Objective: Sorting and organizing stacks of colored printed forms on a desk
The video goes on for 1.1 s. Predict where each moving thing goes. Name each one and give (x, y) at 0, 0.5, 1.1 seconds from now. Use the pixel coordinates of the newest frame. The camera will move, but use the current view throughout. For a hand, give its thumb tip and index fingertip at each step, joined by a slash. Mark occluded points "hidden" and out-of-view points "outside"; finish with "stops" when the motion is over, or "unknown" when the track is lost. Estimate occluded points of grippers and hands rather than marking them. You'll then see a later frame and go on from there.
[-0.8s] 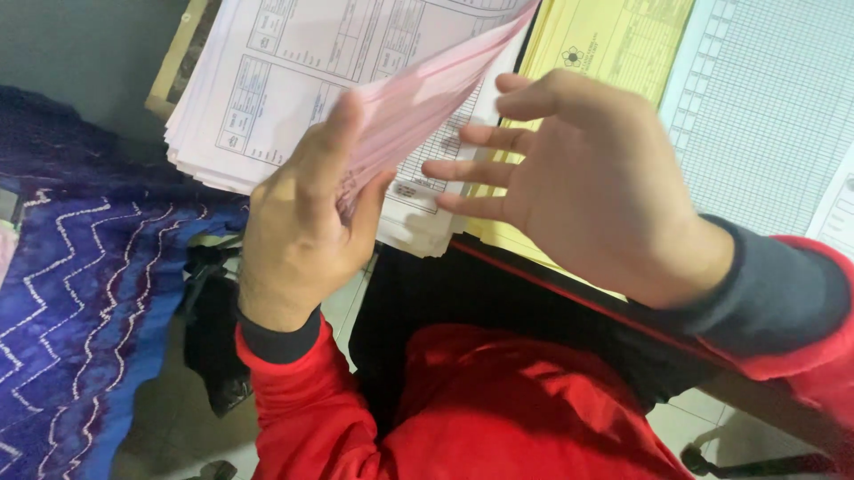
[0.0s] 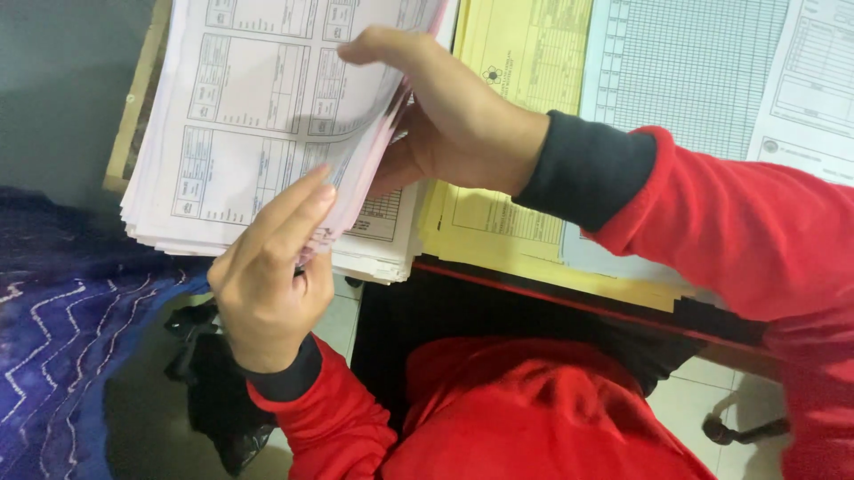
stack of pink printed forms: (287, 113) (269, 121) (263, 163)
left hand: (294, 214)/(321, 199) (113, 383)/(32, 333) (228, 302)/(153, 229)
right hand: (343, 50)/(316, 85) (356, 102)/(327, 73) (328, 169)/(309, 94)

